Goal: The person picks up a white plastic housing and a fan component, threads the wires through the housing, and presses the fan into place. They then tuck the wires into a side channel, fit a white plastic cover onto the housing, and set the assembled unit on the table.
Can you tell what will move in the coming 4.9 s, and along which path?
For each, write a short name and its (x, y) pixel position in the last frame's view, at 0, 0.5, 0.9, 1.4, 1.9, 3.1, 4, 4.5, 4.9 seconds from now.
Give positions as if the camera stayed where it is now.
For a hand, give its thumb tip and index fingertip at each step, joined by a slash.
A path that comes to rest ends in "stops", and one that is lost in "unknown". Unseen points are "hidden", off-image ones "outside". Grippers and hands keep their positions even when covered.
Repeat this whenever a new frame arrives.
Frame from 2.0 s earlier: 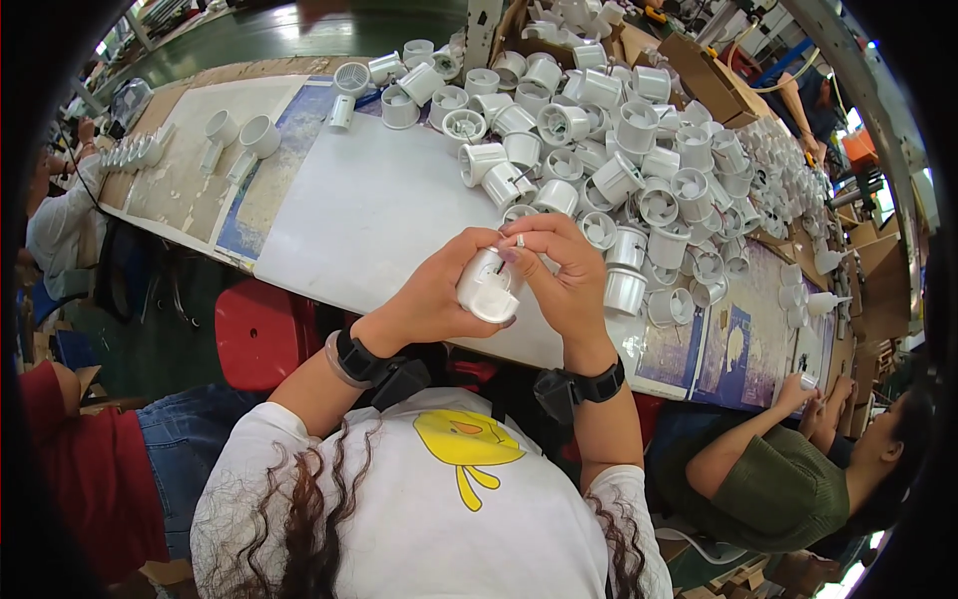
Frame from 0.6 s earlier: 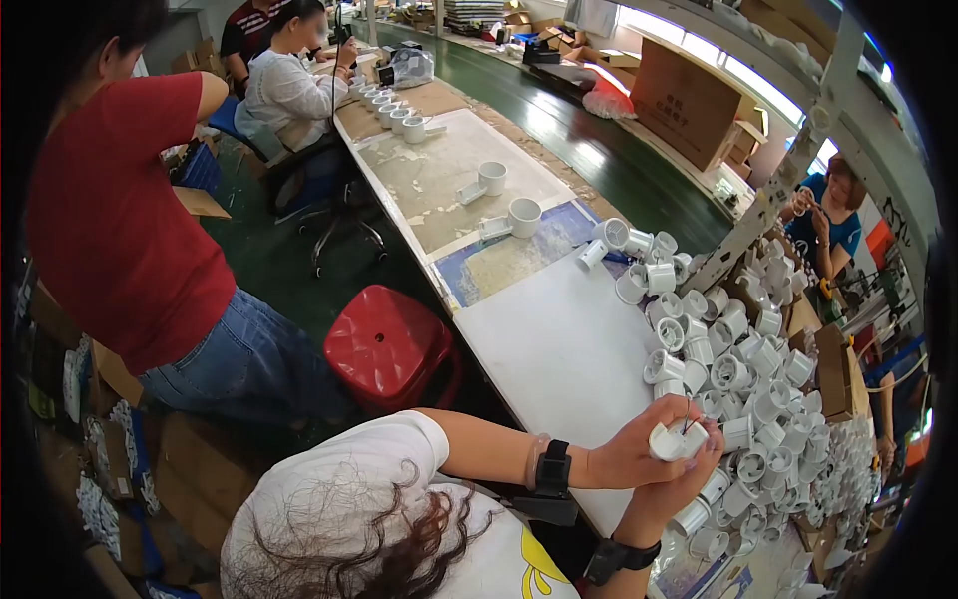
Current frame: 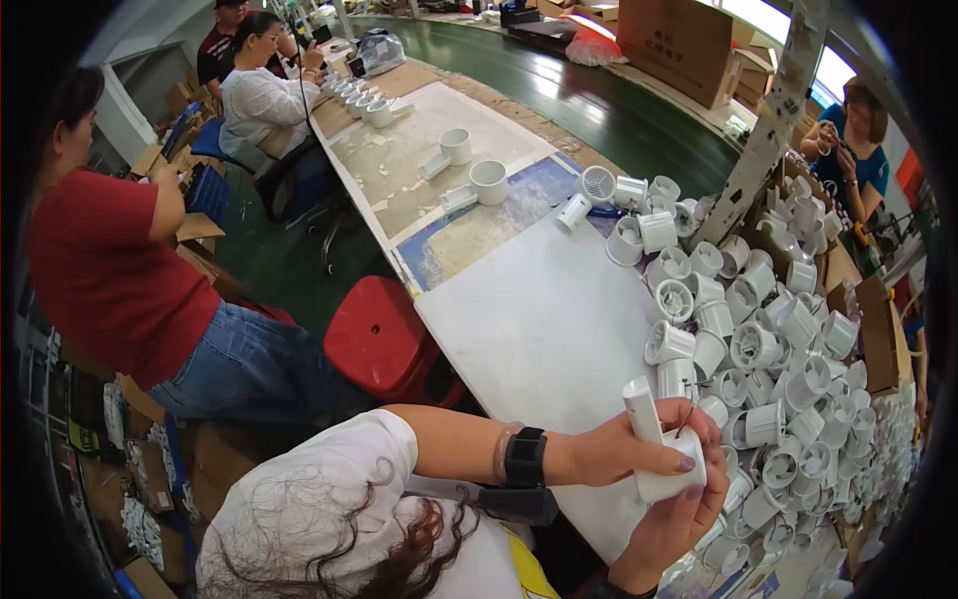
white handled fan housing with wired insert: (666, 460) (693, 469) (689, 459) (692, 448) (712, 448) (718, 432) (682, 447) (680, 464) (710, 460)
left hand: (681, 469)/(701, 440) (715, 485)/(723, 464) (708, 474)/(716, 449) (710, 467)/(720, 442) (728, 464)/(738, 433) (709, 418)/(729, 395) (683, 410)/(710, 385) (678, 438)/(700, 417) (688, 487)/(725, 418)
right hand: (698, 493)/(701, 465) (732, 504)/(723, 471) (736, 483)/(730, 436) (743, 470)/(733, 420) (756, 464)/(748, 427) (750, 450)/(747, 403) (632, 470)/(715, 415) (657, 470)/(718, 434) (721, 473)/(747, 425)

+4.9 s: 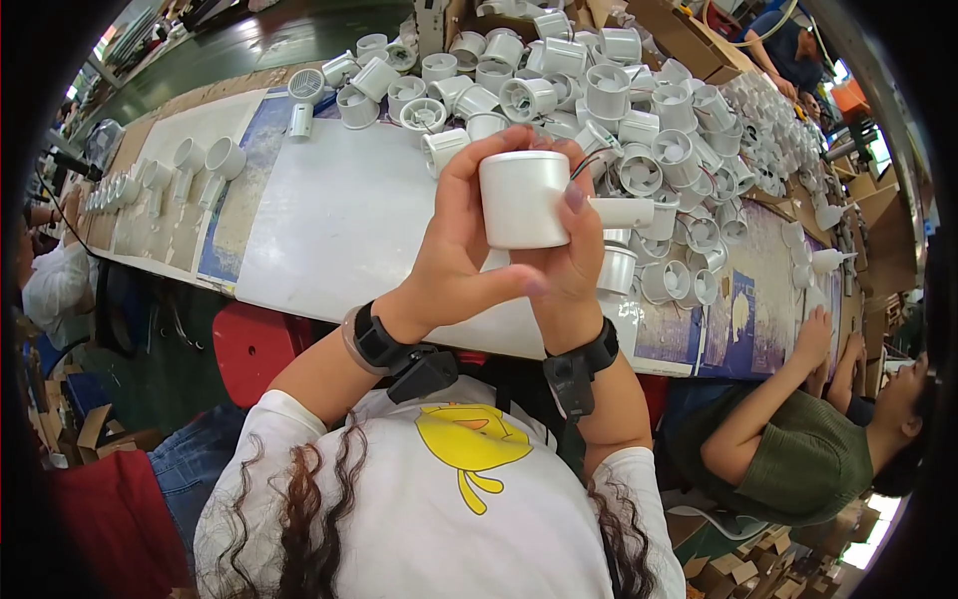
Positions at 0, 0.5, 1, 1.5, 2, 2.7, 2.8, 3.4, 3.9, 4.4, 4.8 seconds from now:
white handled fan housing with wired insert: (528, 199) (484, 199) (465, 200) (497, 171) (486, 203) (479, 212) (483, 215) (486, 215) (497, 211) (539, 220) (524, 223)
left hand: (524, 236)/(504, 154) (491, 238)/(470, 132) (414, 185)/(445, 142) (474, 188)/(460, 134) (501, 209)/(486, 141) (478, 212)/(470, 151) (466, 215)/(465, 149) (491, 212)/(482, 153) (530, 236)/(500, 143) (533, 266)/(534, 161) (525, 262)/(520, 167)
right hand: (550, 203)/(549, 150) (481, 268)/(519, 145) (473, 213)/(488, 138) (534, 158)/(538, 126) (551, 166)/(520, 150) (542, 187)/(517, 162) (540, 193)/(516, 161) (550, 200)/(524, 169) (567, 178)/(517, 159) (574, 170)/(530, 153) (565, 189)/(532, 167)

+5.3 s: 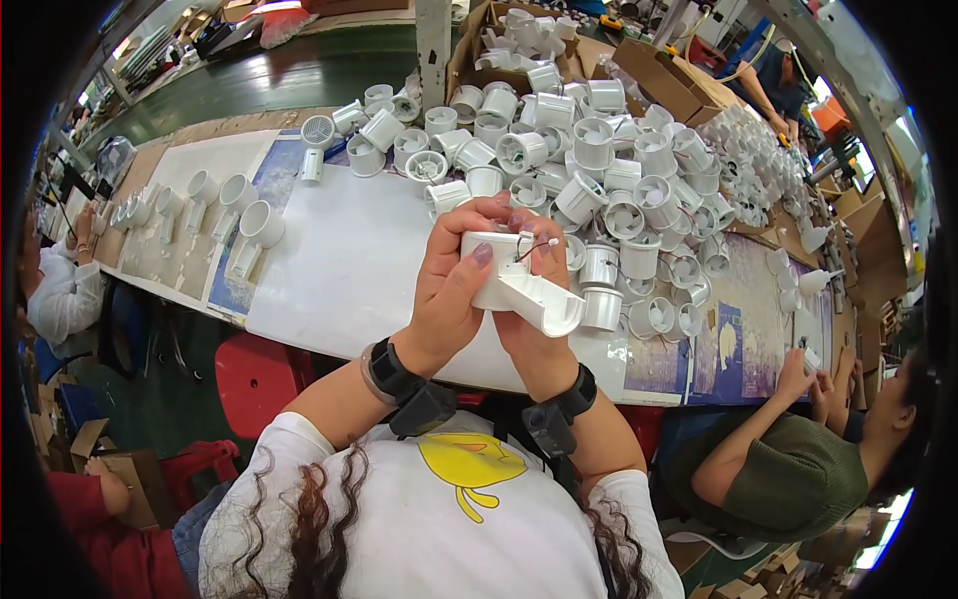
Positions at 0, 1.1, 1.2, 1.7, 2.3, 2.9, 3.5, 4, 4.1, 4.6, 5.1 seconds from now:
white handled fan housing with wired insert: (504, 274) (507, 269) (507, 265) (488, 250) (443, 205) (465, 226) (436, 227) (444, 240) stops
left hand: (482, 257)/(495, 222) (504, 266)/(509, 236) (498, 256)/(505, 231) (413, 228)/(470, 204) (349, 195)/(442, 158) (454, 233)/(471, 181) (400, 198)/(442, 161) (403, 209)/(470, 178) (408, 209)/(473, 185) (415, 216)/(460, 187) (445, 221)/(449, 188)
right hand: (541, 248)/(521, 230) (541, 255)/(531, 218) (541, 249)/(531, 215) (495, 243)/(518, 209) (441, 262)/(506, 155) (467, 260)/(487, 190) (444, 279)/(486, 192) (456, 270)/(482, 208) (468, 259)/(486, 211) (486, 244)/(491, 220) (473, 248)/(480, 209)

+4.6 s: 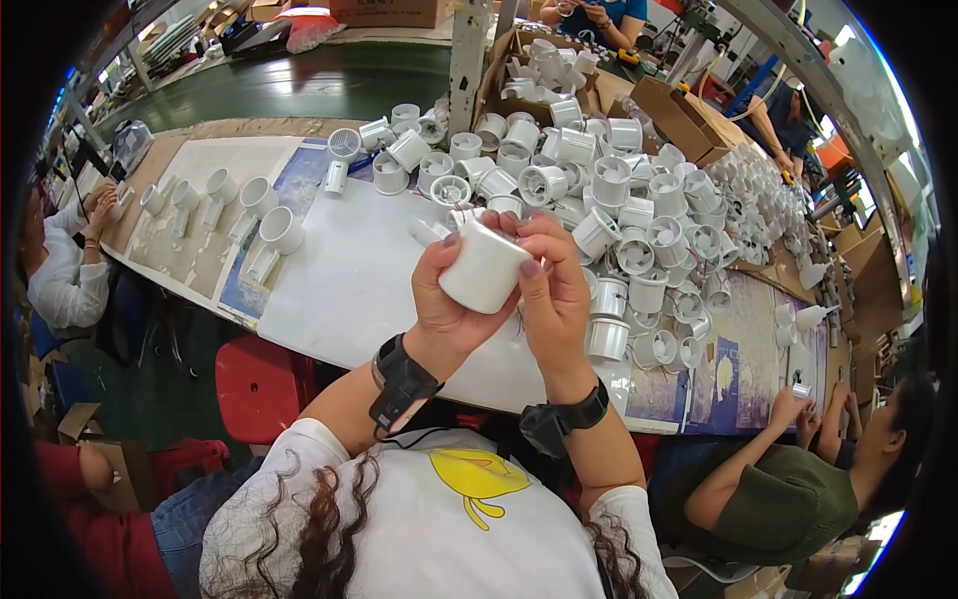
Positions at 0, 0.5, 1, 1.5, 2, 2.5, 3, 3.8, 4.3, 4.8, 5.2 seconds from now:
white handled fan housing with wired insert: (482, 267) (480, 265) (496, 258) (556, 287) (519, 264) (501, 270) (404, 245) (184, 251) stops
white handled fan housing with grille: (280, 232) (280, 232) (280, 232) (280, 232) (280, 232) (280, 232) (280, 232) (280, 232) (280, 232) (332, 270) (412, 276)
left hand: (446, 240)/(488, 216) (475, 247)/(479, 215) (525, 285)/(491, 211) (545, 324)/(528, 235) (516, 308)/(503, 237) (510, 326)/(486, 226) (401, 258)/(400, 224) (195, 243)/(175, 242) (235, 243)/(209, 224) (321, 295)/(315, 252) (398, 305)/(396, 259)
right hand: (510, 272)/(517, 249) (499, 275)/(507, 239) (543, 240)/(524, 208) (586, 238)/(531, 217) (602, 252)/(550, 239) (546, 250)/(502, 233) (445, 280)/(453, 244) (458, 353)/(448, 348) (445, 354)/(432, 349) (504, 333)/(504, 310) (490, 301)/(511, 265)

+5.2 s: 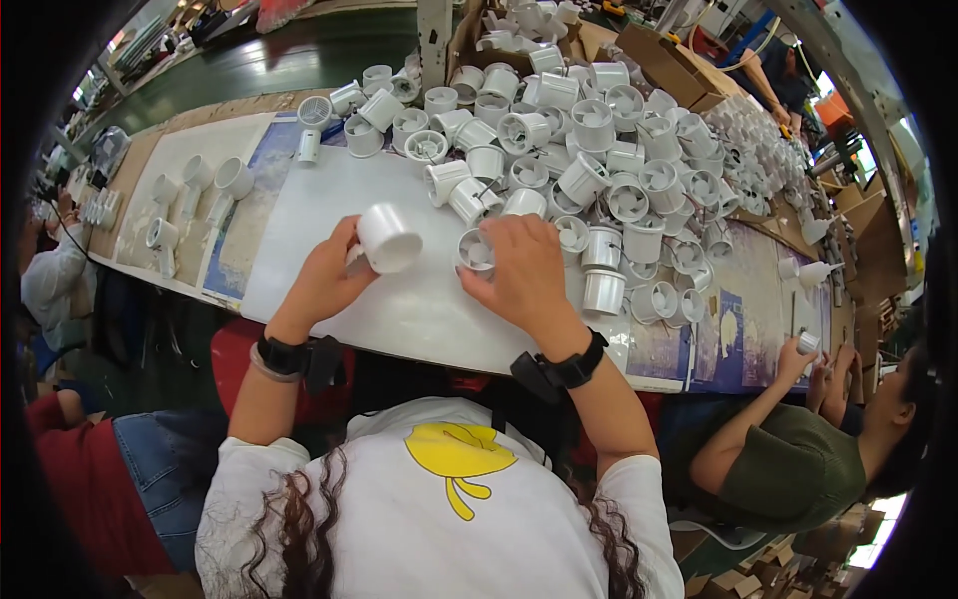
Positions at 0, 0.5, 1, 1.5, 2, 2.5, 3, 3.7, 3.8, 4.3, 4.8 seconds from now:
white handled fan housing with grille: (388, 238) (410, 190) (416, 194) (447, 210) (405, 219) (419, 216) (438, 224) stops
white cylindrical fan insert with wires: (479, 252) (551, 194) (541, 219) (509, 262) (468, 275) (454, 284) hidden hidden hidden (452, 280) (453, 278)
left hand: (379, 271)/(372, 222) (457, 234)/(451, 195) (471, 224)/(470, 200) (466, 254)/(453, 205) (419, 252)/(409, 218) (412, 240)/(410, 211) (422, 249)/(423, 217) (423, 249)/(424, 218) (423, 251)/(425, 220) (428, 258)/(432, 215) (421, 254)/(428, 215)
right hand: (473, 259)/(493, 219) (557, 213)/(555, 174) (528, 243)/(545, 191) (491, 261)/(507, 204) (463, 257)/(461, 251) (451, 268)/(449, 259) (456, 255)/(450, 247) (457, 255)/(443, 246) (458, 256)/(442, 246) (455, 265)/(450, 250) (460, 254)/(456, 240)

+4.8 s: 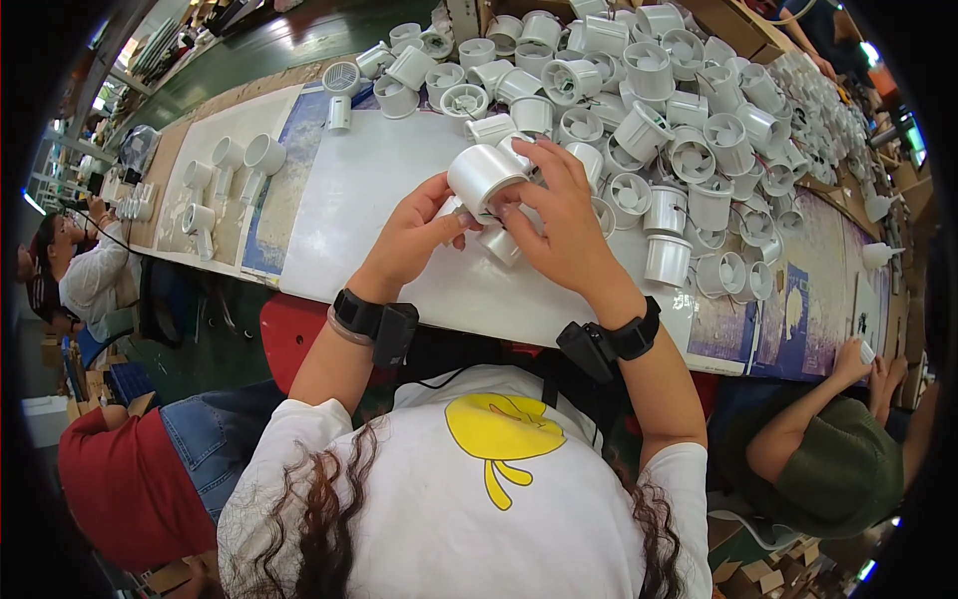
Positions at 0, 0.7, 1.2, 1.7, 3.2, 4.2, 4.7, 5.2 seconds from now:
white handled fan housing with grille: (485, 181) (479, 187) (477, 188) (484, 185) (475, 222) (452, 215) (452, 218) (454, 235)
white cylindrical fan insert with wires: (501, 244) (496, 251) (488, 248) (497, 251) (491, 217) (458, 200) (455, 204) (458, 224)
left hand: (466, 218)/(474, 174) (456, 220)/(470, 177) (459, 221)/(470, 182) (464, 220)/(475, 184) (461, 235)/(481, 231) (443, 243)/(437, 235) (440, 254)/(437, 244) (438, 264)/(433, 253)
right hand: (509, 217)/(505, 200) (495, 219)/(486, 206) (491, 234)/(484, 221) (496, 231)/(489, 218) (501, 243)/(454, 184) (468, 228)/(424, 183) (474, 231)/(422, 189) (472, 248)/(423, 194)

